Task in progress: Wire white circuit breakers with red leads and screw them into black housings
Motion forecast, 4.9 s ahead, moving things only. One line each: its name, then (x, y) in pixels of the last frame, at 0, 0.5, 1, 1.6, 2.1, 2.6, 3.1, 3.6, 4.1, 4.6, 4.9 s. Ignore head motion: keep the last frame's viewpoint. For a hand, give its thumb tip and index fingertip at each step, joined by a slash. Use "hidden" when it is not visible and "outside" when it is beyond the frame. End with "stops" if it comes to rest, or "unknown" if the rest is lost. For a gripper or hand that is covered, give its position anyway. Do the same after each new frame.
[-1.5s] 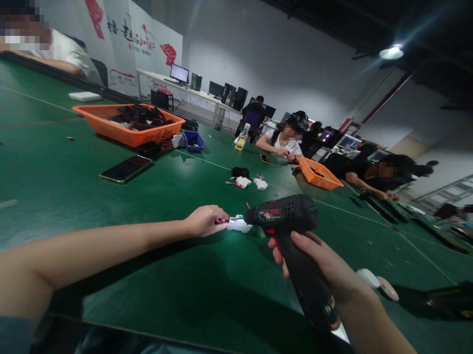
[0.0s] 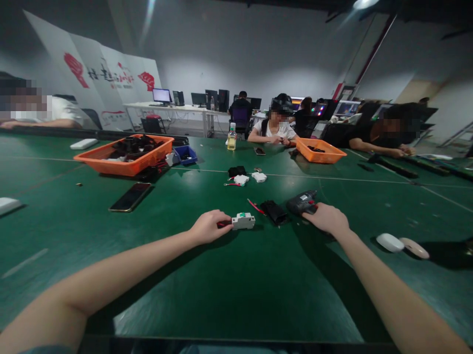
black cordless screwdriver: (305, 206) (305, 207) (314, 212) stops
white circuit breaker: (243, 221) (244, 225) (247, 233) (247, 233) (247, 233) (247, 233) (246, 233) (247, 233) (243, 221) (246, 227) (246, 228)
red lead with ring terminal: (256, 207) (256, 207) (256, 207) (256, 207) (256, 207) (256, 207) (259, 210) (264, 211) (270, 227) stops
right hand: (301, 212)/(314, 213) (302, 214)/(315, 214) (279, 216)/(281, 203) (278, 216)/(281, 203) (267, 223)/(264, 214) (268, 224)/(264, 216) (269, 224)/(265, 222) (266, 232)/(260, 225) (273, 230)/(271, 228) (277, 224)/(272, 221) (278, 229)/(272, 225)

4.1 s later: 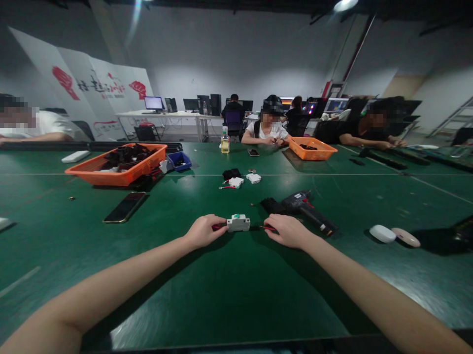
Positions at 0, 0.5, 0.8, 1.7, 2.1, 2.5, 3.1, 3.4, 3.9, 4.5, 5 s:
red lead with ring terminal: (266, 227) (268, 222) (267, 225) (259, 235) (258, 234) (259, 230) (258, 231) stops
right hand: (268, 230)/(266, 228) (271, 224)/(267, 222) (273, 228)/(266, 226) (264, 237)/(261, 236) (262, 236)/(259, 234) (263, 233)/(263, 232) (263, 233)/(262, 232) (263, 233)/(262, 233) (263, 235)/(262, 235) (262, 238)/(263, 238) (263, 238)/(265, 238)

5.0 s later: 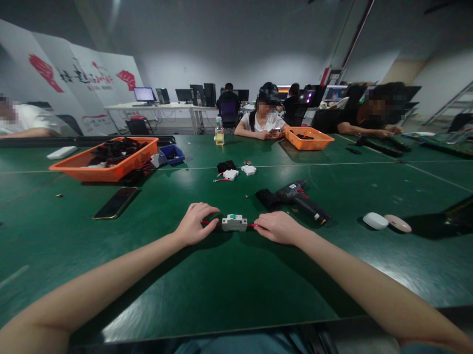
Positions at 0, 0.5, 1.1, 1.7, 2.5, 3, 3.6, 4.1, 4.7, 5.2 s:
black cordless screwdriver: (301, 199) (301, 199) (301, 199) (301, 199) (301, 199) (301, 199) (296, 196) (309, 189) (301, 220) (290, 222)
left hand: (217, 221)/(220, 215) (217, 230)/(220, 226) (217, 228)/(221, 226) (220, 230)/(223, 223) (225, 228)/(227, 224) (224, 230)/(225, 226) (220, 227)/(221, 223) (217, 228)/(218, 225) stops
right hand: (256, 229)/(258, 230) (257, 229)/(258, 230) (257, 226)/(257, 226) (253, 228)/(253, 228) (257, 231)/(261, 232) (259, 223)/(259, 218) (291, 204)/(302, 202) (301, 188)/(298, 194) (290, 212)/(282, 219) (280, 219)/(276, 228)

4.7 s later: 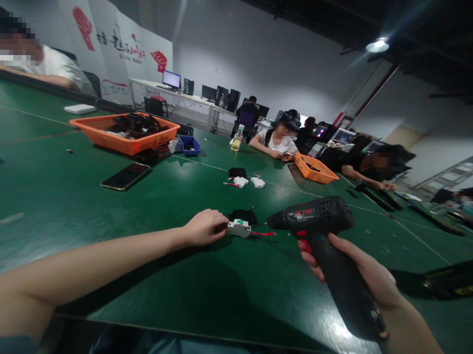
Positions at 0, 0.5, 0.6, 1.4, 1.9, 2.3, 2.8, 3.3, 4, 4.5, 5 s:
black cordless screwdriver: (327, 246) (321, 246) (321, 247) (322, 247) (314, 214) (305, 219) (302, 222) (309, 227) stops
white circuit breaker: (239, 228) (238, 228) (238, 229) (239, 228) (241, 228) (243, 229) (237, 230) (224, 230) (224, 230) (231, 231) hidden
red lead with ring terminal: (263, 234) (262, 233) (262, 234) (263, 234) (265, 234) (267, 235) (262, 236) (250, 237) stops
red lead with ring terminal: hidden hidden hidden hidden (223, 227) (225, 228) (220, 227) (206, 228) (204, 228) (201, 226) (197, 223)
black plastic housing: (242, 216) (242, 216) (242, 216) (242, 216) (242, 216) (242, 216) (242, 216) (242, 216) (242, 216) (253, 221) (260, 224)
left hand: (227, 230)/(228, 228) (227, 230)/(227, 228) (227, 230)/(227, 228) (228, 231)/(228, 228) (229, 230)/(229, 227) (232, 230)/(232, 228) (226, 231)/(228, 228) (211, 232)/(213, 228) (209, 232)/(215, 222) (225, 234)/(235, 222) (238, 240)/(241, 235)
right hand: (317, 236)/(304, 239) (311, 240)/(299, 247) (312, 240)/(299, 246) (312, 240)/(298, 247) (307, 211)/(301, 215) (300, 226)/(308, 229) (298, 230)/(308, 226) (266, 235)/(264, 217) (263, 236)/(259, 221) (268, 234)/(269, 228) (270, 234)/(273, 222)

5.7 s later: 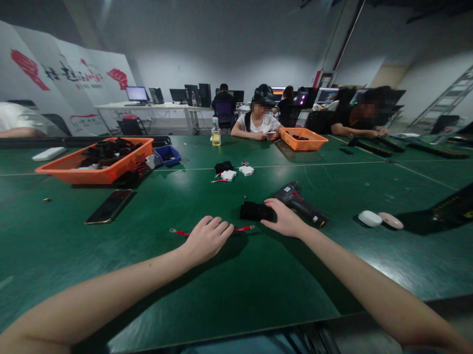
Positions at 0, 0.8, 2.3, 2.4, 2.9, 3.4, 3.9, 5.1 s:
black plastic housing: (256, 211) (279, 208) (257, 231) (257, 231) (264, 230) stops
right hand: (264, 220)/(264, 207) (275, 215)/(274, 193) (257, 242)/(243, 218) (257, 243)/(245, 218) (248, 202)/(244, 193) (247, 202)/(242, 201) (268, 209)/(262, 209) (266, 205)/(264, 207)

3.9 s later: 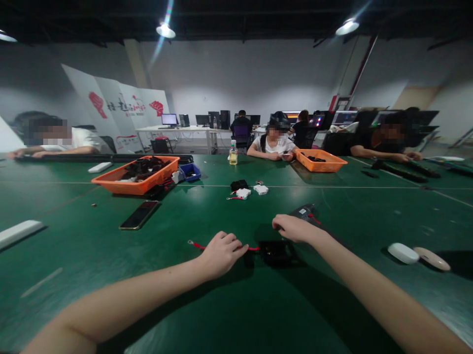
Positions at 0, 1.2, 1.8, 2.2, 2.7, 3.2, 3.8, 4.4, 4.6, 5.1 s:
right hand: (283, 230)/(276, 230) (280, 226)/(278, 228) (280, 231)/(279, 231) (279, 229)/(277, 228) (276, 236)/(273, 237) (275, 242)/(271, 243) (270, 246)/(268, 247) stops

